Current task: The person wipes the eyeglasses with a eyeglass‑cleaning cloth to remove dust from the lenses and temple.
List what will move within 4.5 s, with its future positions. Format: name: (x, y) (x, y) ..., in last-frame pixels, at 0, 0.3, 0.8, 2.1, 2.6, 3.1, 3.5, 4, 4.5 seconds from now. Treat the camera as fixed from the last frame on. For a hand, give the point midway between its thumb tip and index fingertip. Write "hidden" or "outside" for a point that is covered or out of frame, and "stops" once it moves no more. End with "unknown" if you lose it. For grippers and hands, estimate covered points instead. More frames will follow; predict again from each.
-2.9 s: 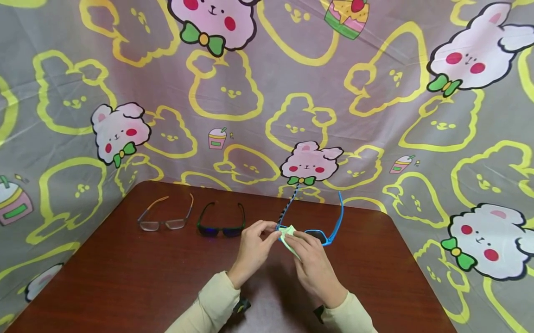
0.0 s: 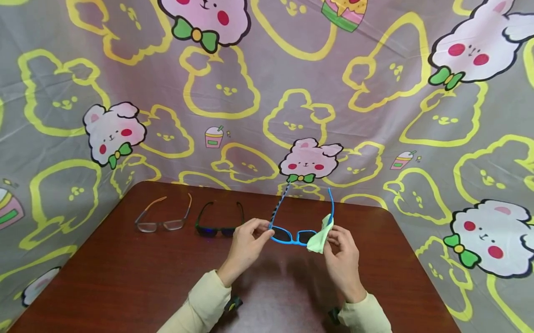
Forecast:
blue sunglasses: (295, 237) (296, 240) (296, 244) (293, 250) (290, 252) (290, 253) (291, 255) (285, 255) (281, 257)
light green cleaning cloth: (320, 237) (320, 240) (320, 242) (327, 239) (331, 237) (334, 235) (338, 234) (345, 229) (321, 240)
left hand: (273, 229) (273, 229) (275, 232) (274, 238) stops
right hand: (325, 239) (328, 242) (329, 243) (336, 239) (338, 237) (343, 235) (346, 233) (355, 230) (325, 238)

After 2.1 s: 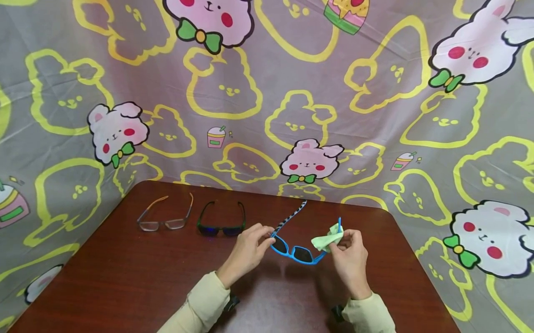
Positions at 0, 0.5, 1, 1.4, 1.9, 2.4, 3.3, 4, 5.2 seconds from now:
blue sunglasses: (294, 250) (291, 251) (291, 253) (292, 254) (286, 254) (282, 256) (283, 262) (283, 264) (281, 273)
light green cleaning cloth: (328, 239) (331, 237) (335, 235) (338, 233) (345, 228) (322, 239) (295, 240) (292, 244) (290, 249)
left hand: (275, 238) (274, 238) (275, 241) (276, 243) (275, 240) (276, 239) (284, 246) (284, 247) (288, 249)
right hand: (336, 239) (339, 237) (344, 235) (346, 233) (355, 230) (326, 237) (297, 243) (289, 245) (289, 244)

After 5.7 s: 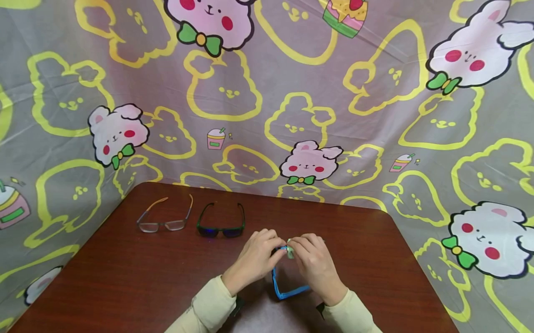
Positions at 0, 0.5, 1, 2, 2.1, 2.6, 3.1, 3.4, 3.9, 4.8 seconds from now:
blue sunglasses: (280, 275) (280, 276) (280, 278) (280, 278) (279, 278) (279, 281) (277, 281) (275, 281) (273, 283) (235, 289)
light green cleaning cloth: (290, 251) (293, 252) (297, 252) (308, 251) (308, 251) (311, 252) (311, 252) (312, 253) (312, 256) (332, 254)
left hand: (287, 251) (287, 252) (286, 253) (282, 254) (282, 254) (281, 255) (278, 254) (277, 253) (275, 255) (225, 258)
right hand: (288, 245) (292, 247) (296, 247) (310, 245) (311, 245) (314, 246) (315, 247) (314, 246) (316, 250) (338, 251)

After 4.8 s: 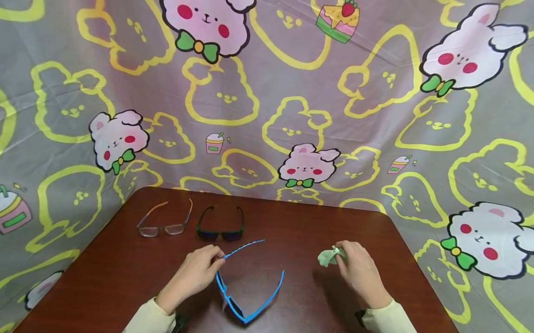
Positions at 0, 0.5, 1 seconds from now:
blue sunglasses: (234, 292) (205, 303) hidden
left hand: (224, 261) (183, 278) unknown
right hand: (336, 253) (341, 263) unknown

